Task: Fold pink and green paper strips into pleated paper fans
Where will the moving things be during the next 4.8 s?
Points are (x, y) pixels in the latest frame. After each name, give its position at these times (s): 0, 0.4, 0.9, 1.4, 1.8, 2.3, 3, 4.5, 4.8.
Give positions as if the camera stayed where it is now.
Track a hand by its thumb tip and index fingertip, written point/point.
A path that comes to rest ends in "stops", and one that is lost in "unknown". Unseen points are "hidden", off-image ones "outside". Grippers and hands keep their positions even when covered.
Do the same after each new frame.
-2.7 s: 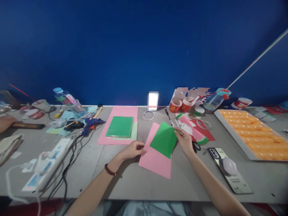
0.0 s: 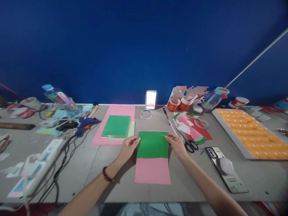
small green paper sheet: (153, 145) (154, 146) (154, 146) (154, 146) (154, 145) (158, 144) (162, 130) (150, 132) (149, 135)
pink paper sheet: (153, 160) (154, 161) (154, 161) (154, 161) (155, 161) (155, 159) (154, 149) stops
left hand: (141, 139)/(140, 141) (142, 139)/(142, 142) (142, 139)/(141, 143) (143, 140)/(141, 143) (142, 140)/(141, 143) (142, 140)/(140, 140) (140, 140)/(137, 129) (141, 142)/(144, 136) (142, 143)/(143, 142)
right hand: (165, 137)/(166, 136) (165, 136)/(167, 137) (166, 136)/(168, 138) (166, 136)/(167, 138) (166, 136)/(167, 137) (168, 134)/(167, 133) (177, 134)/(178, 132) (163, 142)/(161, 142) (163, 142)/(161, 142)

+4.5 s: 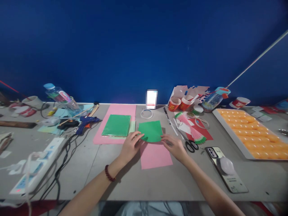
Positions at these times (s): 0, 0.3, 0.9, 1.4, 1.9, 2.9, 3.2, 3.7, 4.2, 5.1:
small green paper sheet: (150, 131) (150, 134) (150, 135) (150, 135) (151, 136) (150, 136) (150, 135) (153, 132) (159, 133) (156, 127)
left hand: (141, 141)/(144, 136) (143, 142)/(143, 142) (143, 143)/(143, 145) (142, 143)/(143, 145) (142, 144)/(143, 145) (153, 154)/(160, 149) (157, 146)/(157, 147) (157, 142)/(158, 143) (156, 141)/(159, 140) (151, 136)/(152, 137)
right hand: (164, 142)/(161, 141) (164, 141)/(161, 141) (165, 141)/(163, 142) (165, 141)/(163, 141) (165, 142)/(164, 143) (165, 142)/(163, 143) (165, 142)/(163, 142) (164, 143)/(161, 143) (167, 139)/(163, 139) (156, 136)/(150, 135)

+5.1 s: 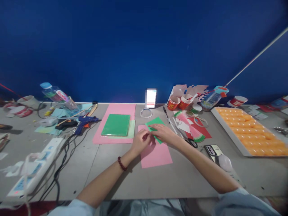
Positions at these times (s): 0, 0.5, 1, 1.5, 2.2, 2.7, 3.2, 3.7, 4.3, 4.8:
small green paper sheet: (156, 126) (154, 140) (159, 144) (156, 142) (155, 142) (156, 145) (157, 149) (157, 153) stops
left hand: (151, 135)/(152, 136) (146, 129)/(147, 127) (150, 132)/(150, 130) (147, 131)/(149, 132) (148, 131)/(149, 131) (150, 132)/(150, 134) (152, 134)/(152, 136) stops
right hand: (155, 135)/(150, 135) (153, 129)/(152, 129) (154, 131)/(151, 130) (152, 131)/(149, 130) (151, 130)/(149, 130) (151, 132)/(151, 132) (152, 133)/(153, 134) stops

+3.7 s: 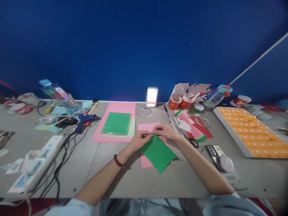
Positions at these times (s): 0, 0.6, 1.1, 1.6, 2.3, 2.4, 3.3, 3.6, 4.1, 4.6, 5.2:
small green paper sheet: (158, 152) (157, 152) (157, 153) (157, 151) (159, 153) (159, 153) (157, 150) (154, 146) (154, 148) (153, 145) (153, 145)
left hand: (154, 136)/(153, 138) (153, 134)/(153, 137) (154, 135)/(153, 137) (154, 135)/(153, 137) (153, 135)/(152, 139) (153, 134)/(152, 139) (151, 132)/(150, 135) (149, 130)/(148, 133) (149, 131)/(149, 133) (150, 130)/(149, 133) (146, 128)/(147, 133)

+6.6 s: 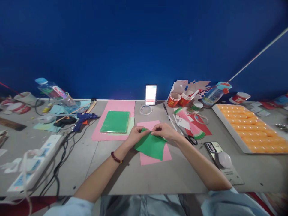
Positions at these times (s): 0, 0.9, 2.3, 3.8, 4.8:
left hand: (151, 131)/(149, 133) (150, 130)/(146, 135) (147, 126)/(145, 131) (148, 128)/(147, 131) (148, 131)/(148, 132)

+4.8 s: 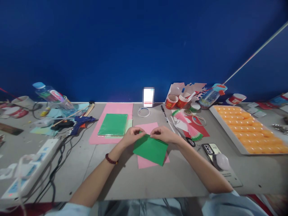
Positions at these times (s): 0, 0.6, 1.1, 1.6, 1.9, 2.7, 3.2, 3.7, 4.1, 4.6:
small green paper sheet: (151, 149) (148, 148) (149, 147) (151, 155) (149, 157) (151, 154) (151, 148) (151, 147) (155, 148) (153, 149)
left hand: (146, 133)/(145, 135) (146, 134)/(145, 135) (144, 133)/(143, 135) (146, 139)/(140, 144) (149, 144)/(141, 147) (148, 142)/(142, 146) (144, 137)/(144, 138) (141, 136)/(141, 135) (151, 149)/(151, 139) (155, 155)/(153, 140)
right hand: (151, 137)/(151, 139) (151, 136)/(151, 137) (153, 133)/(153, 138) (151, 139)/(150, 143) (151, 141)/(150, 143) (155, 138)/(159, 140) (162, 134)/(159, 135) (162, 134)/(159, 135) (162, 136)/(158, 136) (155, 144)/(151, 138)

